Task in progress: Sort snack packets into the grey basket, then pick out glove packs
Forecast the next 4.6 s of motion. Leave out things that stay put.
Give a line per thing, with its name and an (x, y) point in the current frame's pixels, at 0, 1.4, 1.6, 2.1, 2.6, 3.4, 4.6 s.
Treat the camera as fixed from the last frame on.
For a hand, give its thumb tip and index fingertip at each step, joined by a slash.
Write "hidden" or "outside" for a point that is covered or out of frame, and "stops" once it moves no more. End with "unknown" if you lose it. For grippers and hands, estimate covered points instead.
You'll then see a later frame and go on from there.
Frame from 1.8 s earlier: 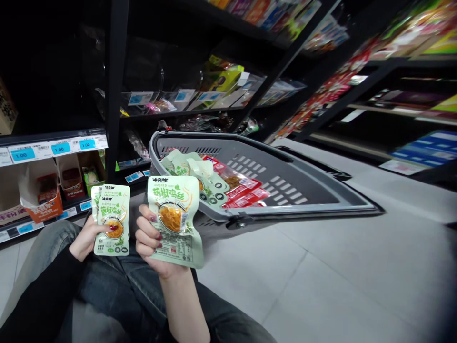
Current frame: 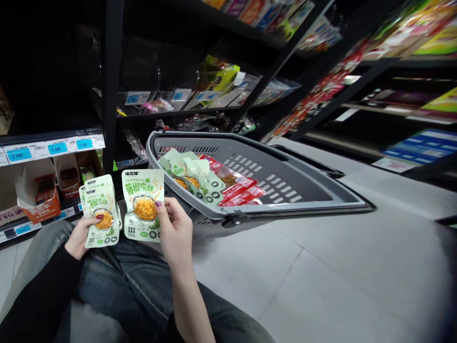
green snack packet: hidden (124, 213) (134, 210) (135, 214) stops
left hand: (103, 220)/(105, 206) (107, 214)/(111, 205) (108, 213)/(111, 205) (110, 215)/(114, 208) (111, 216)/(115, 209) stops
right hand: (157, 201)/(153, 209) (136, 206)/(136, 212) (148, 204)/(148, 209) (149, 204)/(147, 210) (150, 204)/(148, 209) (150, 205)/(151, 211) (153, 204)/(153, 209)

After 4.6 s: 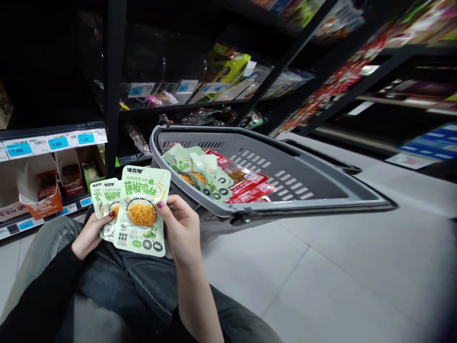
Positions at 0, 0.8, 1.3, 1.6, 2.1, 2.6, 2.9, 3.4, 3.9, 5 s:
stack of green snack packets: (106, 204) (114, 210) (115, 211) (115, 214) (106, 210) (113, 212) stops
green snack packet: (142, 211) (194, 218) (201, 219) (212, 227) (137, 209) (131, 207) hidden hidden hidden hidden
green snack packet: hidden hidden hidden hidden hidden hidden hidden (141, 200) (149, 203) (192, 216)
left hand: (114, 214)/(119, 208) (114, 213)/(116, 203) (115, 213)/(115, 202) (112, 215)/(114, 203) (103, 210)/(104, 196) (107, 212)/(110, 198) (108, 211)/(111, 200) (111, 211)/(115, 207) stops
right hand: (158, 201)/(157, 206) (171, 201)/(162, 217) (180, 208)/(171, 223) (185, 208)/(172, 224) (153, 202)/(149, 210) (137, 205)/(134, 214) (142, 202)/(138, 202) (152, 200)/(150, 209) (160, 201)/(158, 209) (164, 203)/(164, 224)

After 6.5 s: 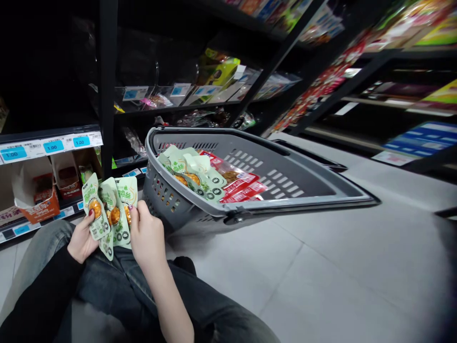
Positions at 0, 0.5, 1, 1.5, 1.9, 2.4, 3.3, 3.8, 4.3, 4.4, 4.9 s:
stack of green snack packets: (101, 215) (112, 220) (111, 236) (104, 219) stops
green snack packet: hidden hidden (128, 204) (133, 208) (133, 209) (135, 209) (184, 225) (181, 221) (183, 220) (184, 220) (190, 225)
left hand: (96, 212)/(100, 203) (110, 216)/(113, 209) (115, 222)/(115, 219) (111, 218)/(106, 201) (109, 213)/(95, 193) (105, 214)/(104, 208) stops
right hand: (133, 207)/(131, 217) (132, 206)/(132, 205) (139, 203)/(139, 213) (145, 202)/(148, 215) (146, 202)/(150, 217) (148, 202)/(152, 216) (162, 213)/(160, 224) (159, 208)/(160, 218) (164, 210)/(163, 217) (163, 208)/(162, 217) (166, 212)/(164, 224)

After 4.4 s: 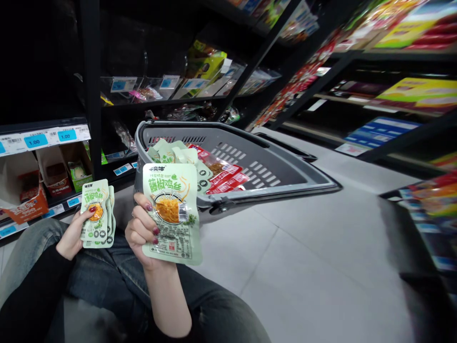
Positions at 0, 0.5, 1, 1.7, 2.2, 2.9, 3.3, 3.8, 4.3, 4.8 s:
green snack packet: (171, 212) (177, 216) (134, 203) hidden hidden hidden hidden hidden hidden hidden
green snack packet: hidden hidden hidden hidden (101, 214) (124, 204) (123, 205) (160, 213) (154, 208) (160, 218)
right hand: (151, 202)/(150, 210) (154, 205)/(153, 217) (147, 195)/(147, 206) (115, 202)/(114, 211) (110, 207)/(114, 212) (136, 196)/(139, 204) (136, 195)/(139, 204) (141, 205)/(143, 214) (137, 198)/(140, 209) (139, 204)/(139, 220)

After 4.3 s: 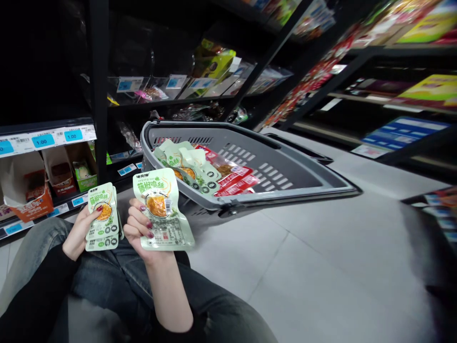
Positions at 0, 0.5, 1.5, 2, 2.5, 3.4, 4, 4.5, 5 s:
stack of green snack packets: (103, 217) (104, 217) (103, 217) (103, 216) (103, 222) (98, 209) (103, 210) stops
green snack packet: (161, 210) (168, 220) (209, 139) (187, 165) (178, 167) (178, 167) hidden hidden hidden
green snack packet: hidden hidden hidden hidden (101, 214) (127, 200) (172, 203) (176, 196) (199, 176)
right hand: (143, 199)/(146, 211) (146, 205)/(145, 222) (230, 141)/(229, 141) (197, 167)/(197, 169) (109, 210)/(119, 205) (137, 196)/(131, 189) (146, 196)/(147, 206) (152, 193)/(156, 204) unknown

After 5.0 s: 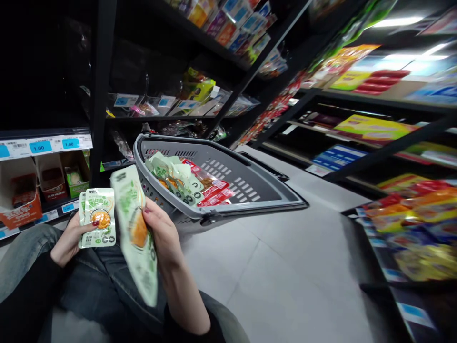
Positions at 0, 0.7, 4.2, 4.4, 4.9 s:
green snack packet: (187, 189) (220, 162) hidden hidden hidden

